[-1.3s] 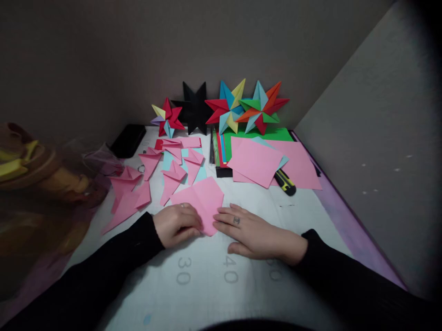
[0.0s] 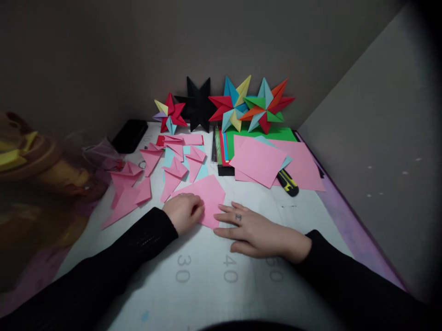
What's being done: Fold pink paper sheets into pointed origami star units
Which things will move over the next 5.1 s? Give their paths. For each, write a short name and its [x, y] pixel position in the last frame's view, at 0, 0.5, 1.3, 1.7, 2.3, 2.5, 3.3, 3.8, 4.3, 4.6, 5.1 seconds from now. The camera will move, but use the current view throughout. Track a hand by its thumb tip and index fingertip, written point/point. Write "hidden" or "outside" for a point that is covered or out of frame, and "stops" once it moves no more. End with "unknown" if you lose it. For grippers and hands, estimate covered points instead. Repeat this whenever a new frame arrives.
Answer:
left hand: [203, 207]/[200, 212] [201, 206]/[201, 211] [201, 206]/[199, 211] [201, 206]/[200, 210] [225, 297]/[230, 235] [214, 280]/[208, 225] [216, 254]/[212, 239] [203, 263]/[195, 219] [206, 261]/[207, 224] [208, 260]/[205, 224] [206, 251]/[191, 217]
right hand: [232, 250]/[215, 234] [232, 249]/[213, 232] [225, 267]/[206, 224] [226, 266]/[206, 228] [225, 261]/[210, 235] [226, 261]/[207, 230] [226, 259]/[209, 230] [227, 257]/[209, 230] [229, 246]/[214, 228] [227, 247]/[214, 231] [224, 254]/[211, 229]

